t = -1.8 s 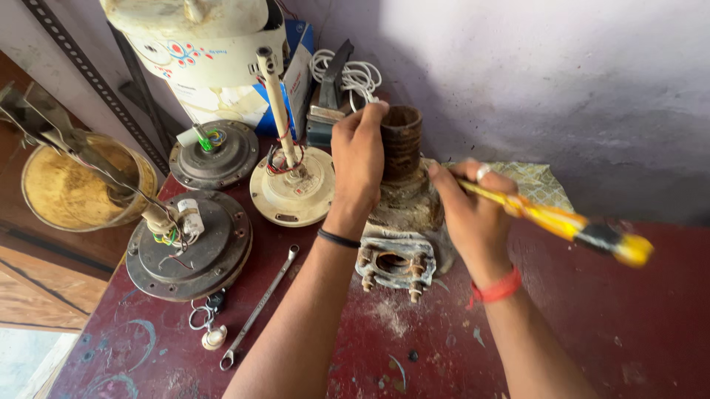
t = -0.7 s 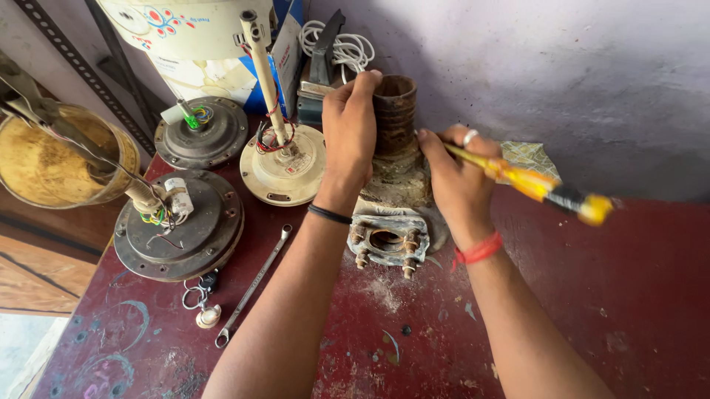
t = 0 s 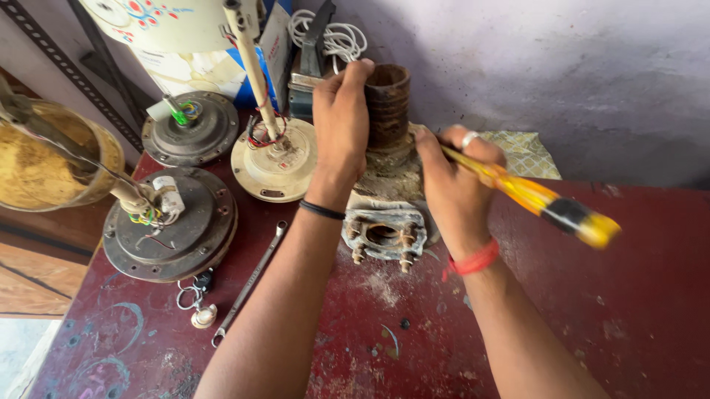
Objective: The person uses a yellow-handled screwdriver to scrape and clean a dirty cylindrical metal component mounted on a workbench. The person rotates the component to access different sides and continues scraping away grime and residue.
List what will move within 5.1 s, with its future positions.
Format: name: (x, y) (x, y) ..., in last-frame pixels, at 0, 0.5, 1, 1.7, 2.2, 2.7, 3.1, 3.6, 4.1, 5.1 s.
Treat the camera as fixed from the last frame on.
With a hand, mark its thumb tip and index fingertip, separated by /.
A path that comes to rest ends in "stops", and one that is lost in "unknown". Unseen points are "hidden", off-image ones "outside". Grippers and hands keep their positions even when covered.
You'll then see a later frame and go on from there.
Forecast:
yellow-handled screwdriver: (513, 186) (506, 153) (521, 193) (506, 202) (515, 214) (552, 152) (533, 173) (515, 191) (509, 200) (490, 228)
right hand: (421, 127)/(430, 152) (422, 124)/(433, 148) (423, 131)/(433, 152) (420, 141)/(427, 156) (421, 152)/(427, 171) (439, 137)/(447, 153) (428, 137)/(431, 156) (424, 141)/(431, 163) (422, 139)/(431, 164) (418, 144)/(428, 162)

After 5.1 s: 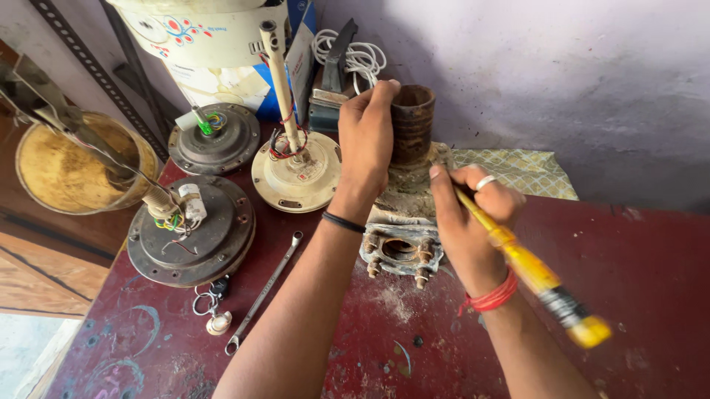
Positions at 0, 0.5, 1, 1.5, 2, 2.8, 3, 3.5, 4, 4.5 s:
yellow-handled screwdriver: (510, 247) (511, 237) (522, 217) (532, 222) (521, 243) (532, 222) (549, 194) (569, 191) (560, 222) (538, 238)

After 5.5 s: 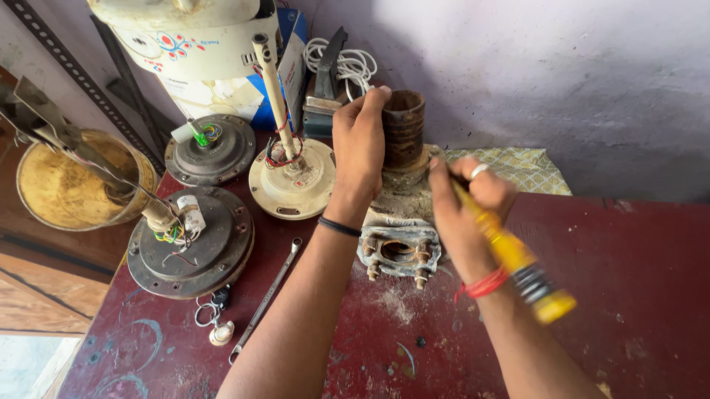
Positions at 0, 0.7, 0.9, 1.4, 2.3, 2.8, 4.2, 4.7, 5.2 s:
yellow-handled screwdriver: (495, 234) (487, 239) (479, 255) (494, 253) (539, 212) (557, 222) (497, 244) (494, 253) (489, 258)
right hand: (435, 165)/(441, 188) (428, 171)/(438, 189) (423, 169)/(431, 193) (426, 168)/(437, 193) (437, 167)/(441, 188) (452, 165)/(456, 182) (427, 171)/(433, 193) (423, 173)/(433, 198) (421, 173)/(432, 194)

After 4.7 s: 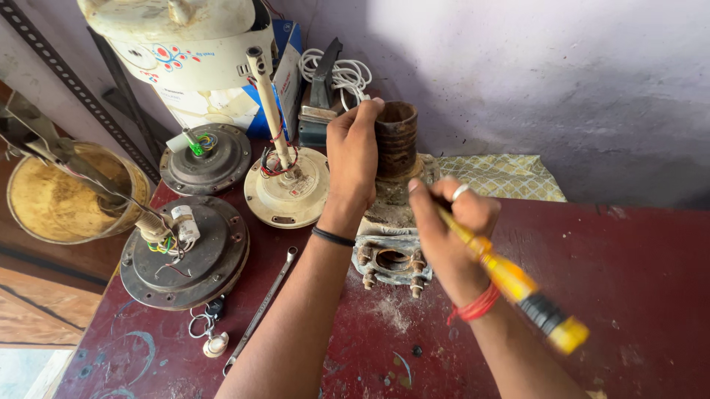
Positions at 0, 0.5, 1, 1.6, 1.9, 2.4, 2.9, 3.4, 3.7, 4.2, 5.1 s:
yellow-handled screwdriver: (489, 258) (485, 264) (507, 248) (525, 237) (517, 242) (486, 256) (490, 251) (520, 223) (529, 193) (526, 224) (496, 175)
right hand: (419, 180)/(429, 204) (417, 180)/(428, 201) (427, 175)/(439, 199) (426, 176)/(434, 196) (427, 173)/(432, 194) (420, 177)/(429, 196) (423, 177)/(427, 197) (429, 174)/(438, 201) (433, 164)/(446, 187) (432, 170)/(440, 185) (423, 150)/(429, 165)

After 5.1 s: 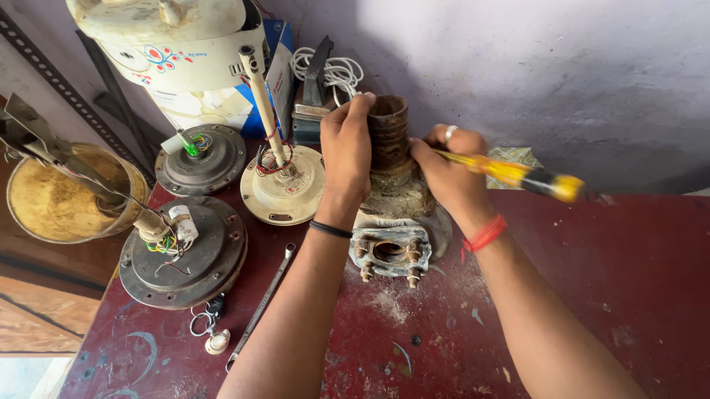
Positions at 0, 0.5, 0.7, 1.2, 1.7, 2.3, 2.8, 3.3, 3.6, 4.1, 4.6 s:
yellow-handled screwdriver: (488, 166) (507, 201) (494, 254) (495, 283) (507, 347) (530, 287) (576, 293) (604, 317) (632, 331) (601, 330) (579, 339)
rusty metal pump assembly with cylindrical pipe: (393, 187) (404, 191) (403, 191) (385, 196) (400, 203) (400, 231) (438, 240) (448, 247) (450, 258) (450, 255) (435, 250)
left hand: (367, 97)/(383, 115) (416, 98)/(392, 103) (418, 109)/(391, 100) (381, 120)/(371, 107) (398, 147)/(396, 122) (400, 187)/(427, 154) (467, 205)/(496, 178) (509, 209)/(507, 176) (503, 151)/(499, 178) (485, 148)/(481, 166) (463, 149)/(451, 171)
right hand: (416, 143)/(422, 158) (458, 166)/(447, 183) (459, 201)/(449, 220) (450, 218)/(444, 236) (458, 259)/(445, 264) (457, 203)/(453, 206) (499, 210)/(484, 221) (507, 234)/(501, 232) (512, 244)/(508, 247) (503, 238)/(504, 258) (498, 238)/(502, 262)

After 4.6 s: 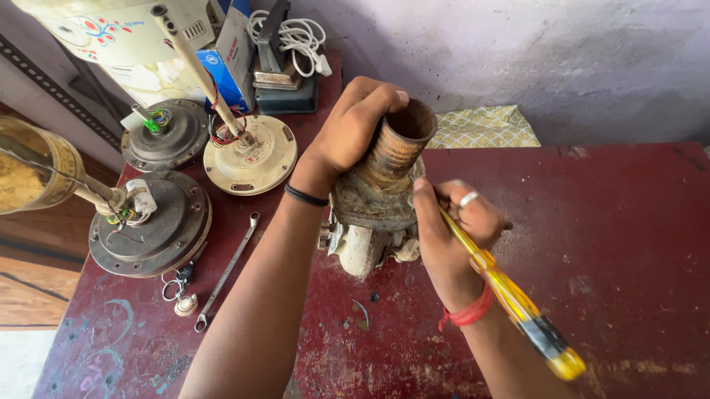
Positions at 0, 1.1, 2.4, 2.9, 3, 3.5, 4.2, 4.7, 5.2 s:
yellow-handled screwdriver: (490, 272) (469, 286) (467, 268) (442, 299) (448, 279) (459, 292) (468, 283) (462, 287) (460, 279)
left hand: (396, 96)/(390, 121) (395, 96)/(386, 113) (392, 99)/(402, 98) (399, 94)/(386, 114) (398, 92)/(390, 115) (398, 95)/(383, 117) stops
right hand: (422, 182)/(427, 205) (421, 176)/(424, 207) (418, 180)/(420, 209) (409, 187)/(411, 214) (410, 186)/(412, 214) (414, 181)/(416, 209) (413, 187)/(421, 188) stops

